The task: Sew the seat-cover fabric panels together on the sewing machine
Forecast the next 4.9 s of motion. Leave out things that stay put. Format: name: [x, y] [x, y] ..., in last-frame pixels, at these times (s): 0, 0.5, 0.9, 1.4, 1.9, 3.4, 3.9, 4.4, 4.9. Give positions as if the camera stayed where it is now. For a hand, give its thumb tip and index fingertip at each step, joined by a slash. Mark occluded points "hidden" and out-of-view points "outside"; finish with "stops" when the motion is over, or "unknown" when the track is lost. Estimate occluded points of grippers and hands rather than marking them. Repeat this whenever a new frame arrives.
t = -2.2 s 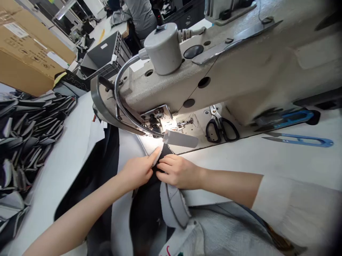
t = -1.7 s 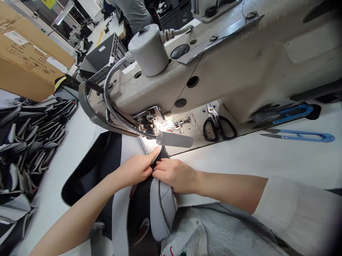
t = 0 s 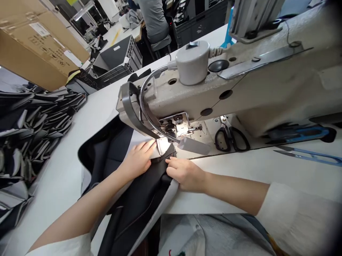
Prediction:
black and grey fabric seat cover: [128, 185] [130, 185] [130, 187] [126, 183] [125, 180] [128, 174] [128, 181] [128, 181] [125, 179]
left hand: [147, 158]/[157, 145] [161, 152]/[160, 154] [167, 154]/[165, 159] [159, 156]/[162, 150] [152, 164]/[158, 149] unknown
right hand: [173, 174]/[172, 176] [167, 178]/[164, 169] [169, 170]/[163, 161] [167, 167]/[163, 159] [168, 168]/[164, 160] [174, 173]/[163, 160] [172, 169]/[163, 162] stops

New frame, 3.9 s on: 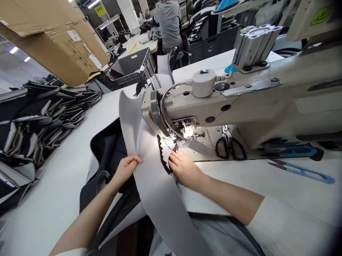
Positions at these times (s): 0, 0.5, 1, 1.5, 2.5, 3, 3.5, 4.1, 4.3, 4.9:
black and grey fabric seat cover: [134, 174] [134, 173] [132, 171] [133, 173] [133, 170] [136, 170] [134, 169] [137, 168] [133, 170] [130, 166]
black-handled scissors: [228, 142] [228, 142] [228, 142] [228, 142] [228, 142] [228, 142] [228, 142] [228, 142] [228, 142] [216, 152]
left hand: [135, 163]/[140, 165] [163, 166]/[162, 154] [155, 161]/[165, 149] [165, 159]/[174, 155] [169, 148]/[174, 147] [171, 150]/[176, 149] [171, 148]/[175, 149] [173, 148]/[177, 148] [169, 156]/[177, 153] [164, 156]/[164, 156]
right hand: [174, 168]/[167, 162] [172, 168]/[167, 160] [172, 168]/[166, 162] [172, 167]/[166, 160] [178, 165]/[170, 152] [177, 163]/[171, 153] [173, 163]/[168, 156] [182, 162]/[173, 155] [191, 164]/[185, 163] [215, 162]/[214, 152]

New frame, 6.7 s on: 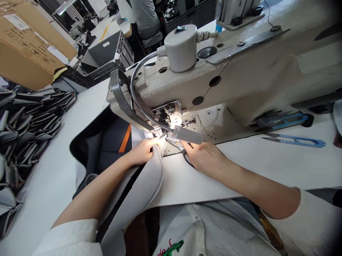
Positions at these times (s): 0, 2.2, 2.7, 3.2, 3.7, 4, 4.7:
black and grey fabric seat cover: [116, 167] [123, 170] [123, 171] [119, 174] [121, 176] [121, 176] [123, 173]
black-handled scissors: [185, 151] [221, 135] stops
left hand: [155, 151]/[156, 152] [162, 138]/[164, 137] [161, 137]/[163, 136] [156, 152]/[163, 153] [154, 144]/[156, 150] [162, 149]/[164, 152] [163, 147]/[164, 152]
right hand: [198, 151]/[187, 147] [171, 153]/[163, 141] [172, 150]/[164, 142] unknown

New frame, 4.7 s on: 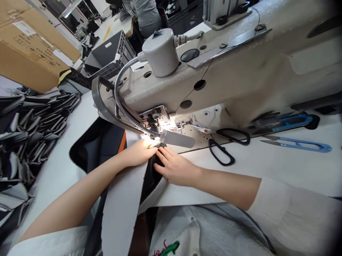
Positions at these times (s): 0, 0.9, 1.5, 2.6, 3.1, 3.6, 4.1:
black and grey fabric seat cover: [118, 174] [117, 169] [117, 172] [117, 166] [117, 166] [116, 164] [120, 169]
left hand: [157, 149]/[158, 153] [159, 146]/[163, 145] [159, 156]/[162, 151] [160, 150]/[159, 148] [157, 147]/[159, 145] [158, 146]/[160, 145] [157, 160]/[163, 148]
right hand: [163, 172]/[157, 162] [168, 167]/[158, 160] [158, 176]/[155, 168] [159, 174]/[158, 170] [161, 174]/[159, 170] [170, 166]/[165, 165] [164, 178]/[160, 173]

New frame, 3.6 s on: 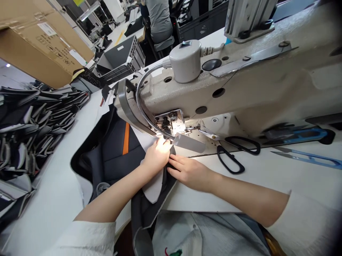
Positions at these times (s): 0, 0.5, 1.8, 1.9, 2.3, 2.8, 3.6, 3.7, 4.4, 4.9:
black and grey fabric seat cover: [123, 164] [127, 168] [126, 163] [123, 163] [121, 167] [117, 170] [114, 166] [115, 167] [119, 150] [118, 146]
left hand: [165, 149]/[166, 148] [163, 163]/[169, 152] [144, 169]/[144, 161] [147, 172]/[146, 169] [143, 181]/[140, 171] [147, 183]/[154, 169] [157, 181]/[169, 173] [159, 179]/[170, 171] [156, 154]/[169, 146] [163, 156]/[167, 156]
right hand: [176, 170]/[171, 169] [170, 182]/[165, 176] unknown

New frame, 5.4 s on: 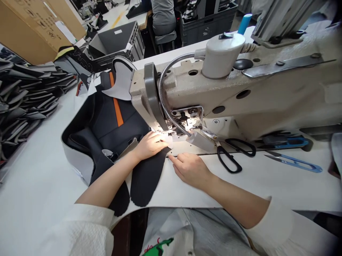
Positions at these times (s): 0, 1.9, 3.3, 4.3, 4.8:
black and grey fabric seat cover: [115, 135] [107, 131] [116, 177] [112, 171] [118, 174]
black-handled scissors: [225, 146] [232, 140] stops
left hand: [165, 145]/[168, 146] [140, 132]/[137, 122] unknown
right hand: [175, 163]/[169, 156] [214, 159]/[212, 150] [164, 152]/[158, 148] [168, 152]/[162, 147] [176, 155]/[169, 150]

